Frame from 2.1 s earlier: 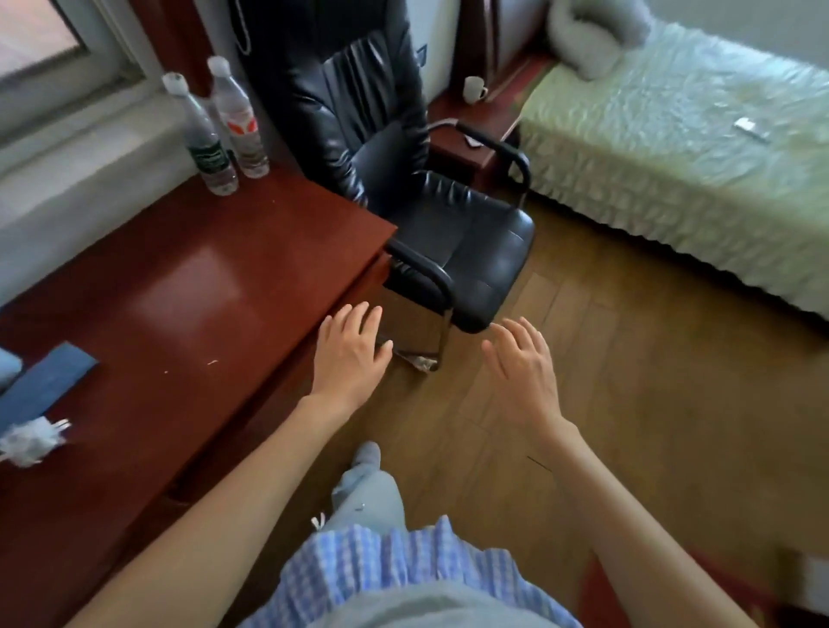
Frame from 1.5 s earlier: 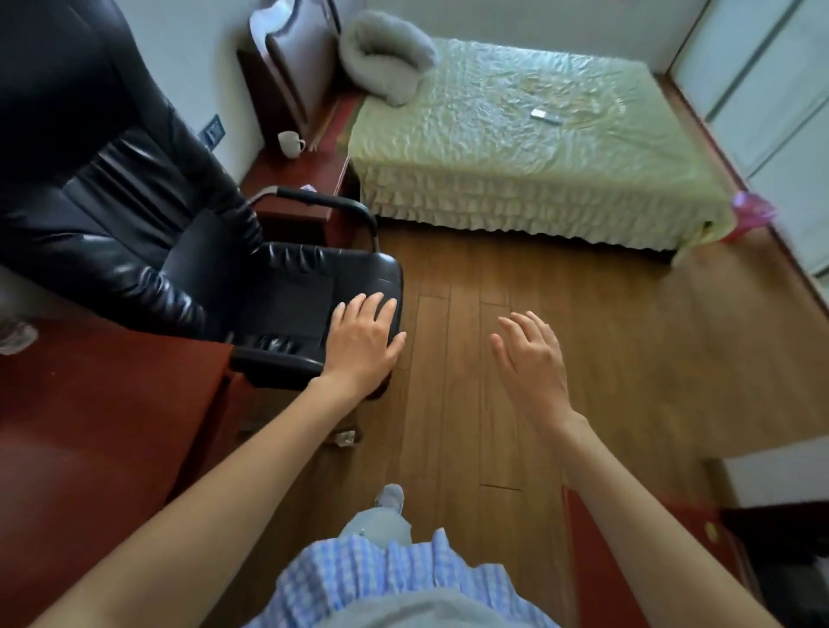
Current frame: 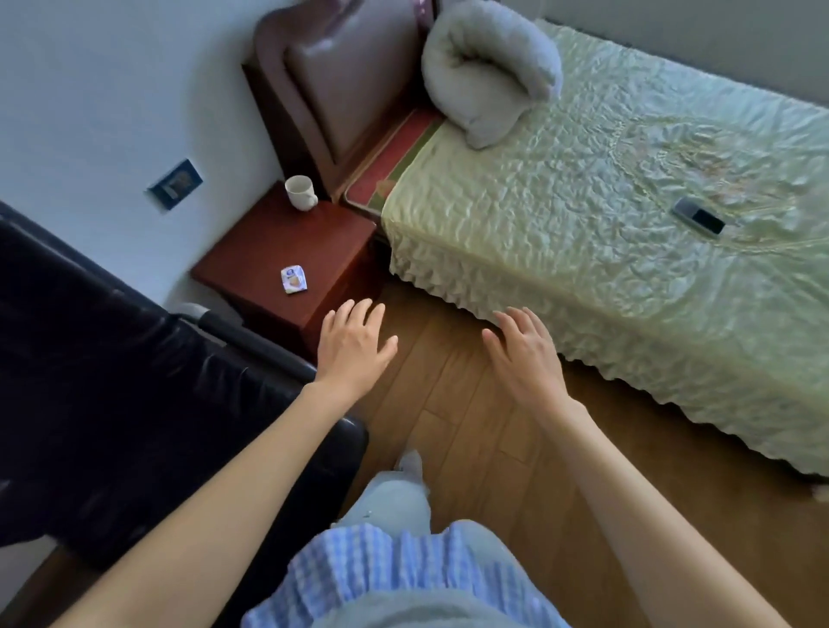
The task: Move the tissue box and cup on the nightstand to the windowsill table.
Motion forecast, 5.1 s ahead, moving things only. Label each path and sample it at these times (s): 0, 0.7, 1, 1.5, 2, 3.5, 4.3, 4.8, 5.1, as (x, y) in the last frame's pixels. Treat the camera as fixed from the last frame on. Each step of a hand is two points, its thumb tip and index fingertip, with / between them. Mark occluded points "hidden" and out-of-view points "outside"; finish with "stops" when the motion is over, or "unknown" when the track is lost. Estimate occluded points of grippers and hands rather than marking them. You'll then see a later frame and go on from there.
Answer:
white ceramic mug: (301, 193) (301, 193) (301, 193) (301, 193) (301, 193) (298, 197) (332, 234) (415, 313) (439, 381)
small purple and white tissue pack: (294, 278) (294, 278) (294, 278) (294, 278) (294, 278) (312, 253) (377, 276) (532, 359) (578, 431)
left hand: (391, 336)/(375, 305) (368, 208)/(346, 196) (349, 206)/(324, 201) (307, 214)/(285, 212) (302, 255)/(277, 254) (315, 245)/(293, 256) (374, 263)/(359, 288) (525, 343)/(522, 378) (570, 418)/(582, 468)
right hand: (490, 330)/(501, 310) (437, 168)/(435, 163) (409, 155)/(404, 152) (336, 153)/(338, 158) (316, 185)/(313, 181) (295, 180)/(300, 183) (330, 212)/(325, 213) (421, 290)/(408, 292) (446, 367)/(432, 370)

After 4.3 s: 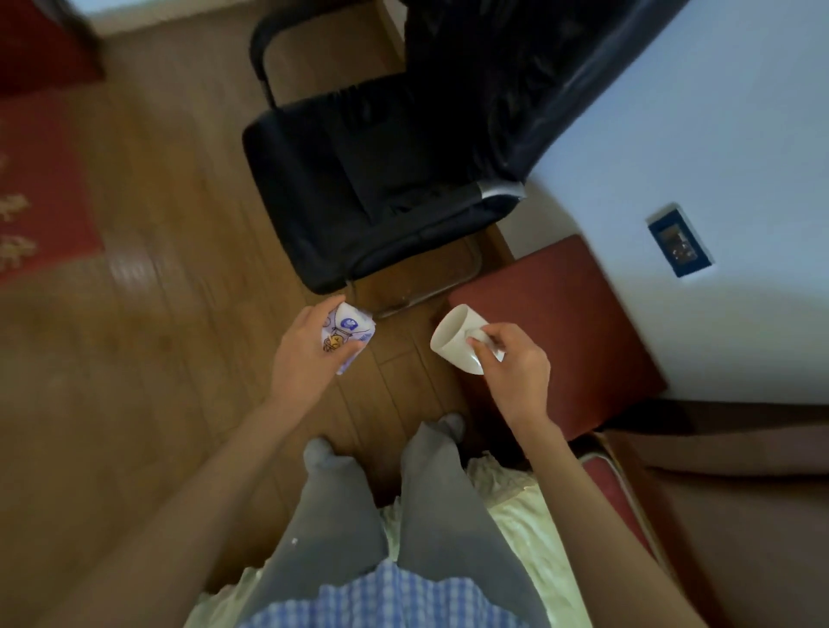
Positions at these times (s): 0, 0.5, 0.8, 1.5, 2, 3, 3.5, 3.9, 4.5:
white ceramic mug: (462, 339) (225, 323) (121, 279) (11, 24) outside outside outside outside outside
small purple and white tissue pack: (346, 334) (48, 390) outside outside outside outside outside outside outside
left hand: (361, 339)/(342, 300) (57, 393)/(32, 352) outside outside outside outside outside outside outside
right hand: (475, 340)/(482, 338) (213, 317)/(227, 303) (91, 263)/(104, 248) outside outside outside outside outside outside

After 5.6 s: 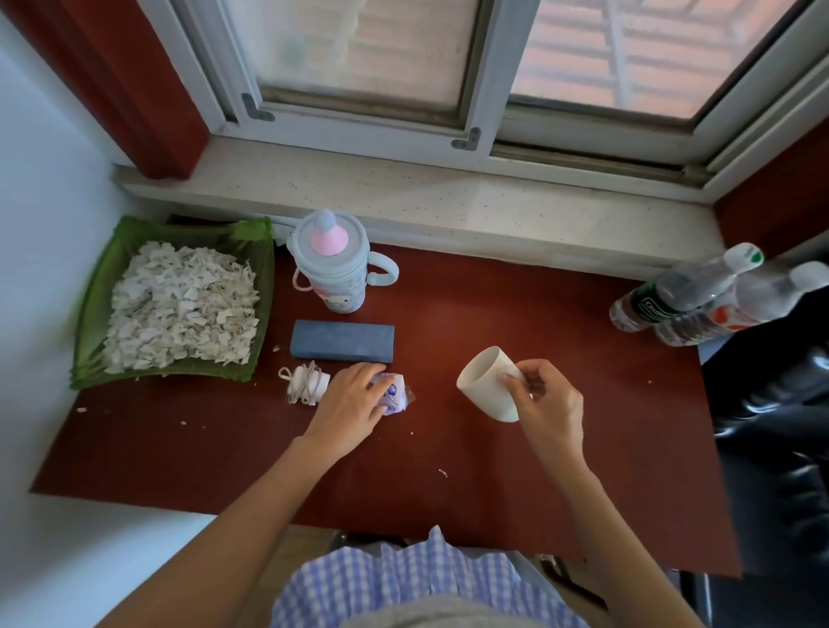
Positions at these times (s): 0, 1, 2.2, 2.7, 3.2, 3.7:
white ceramic mug: (491, 383) (491, 320) (467, 300) (442, 274) (428, 271) (424, 278)
small purple and white tissue pack: (387, 394) (369, 394) stops
left hand: (379, 412)/(391, 383) (443, 407)/(440, 366) (442, 412)/(440, 371) stops
right hand: (509, 377)/(511, 375) (513, 314)/(518, 315) (465, 336)/(466, 334) (433, 309)/(437, 308) (425, 305)/(430, 308) (420, 315)/(425, 316)

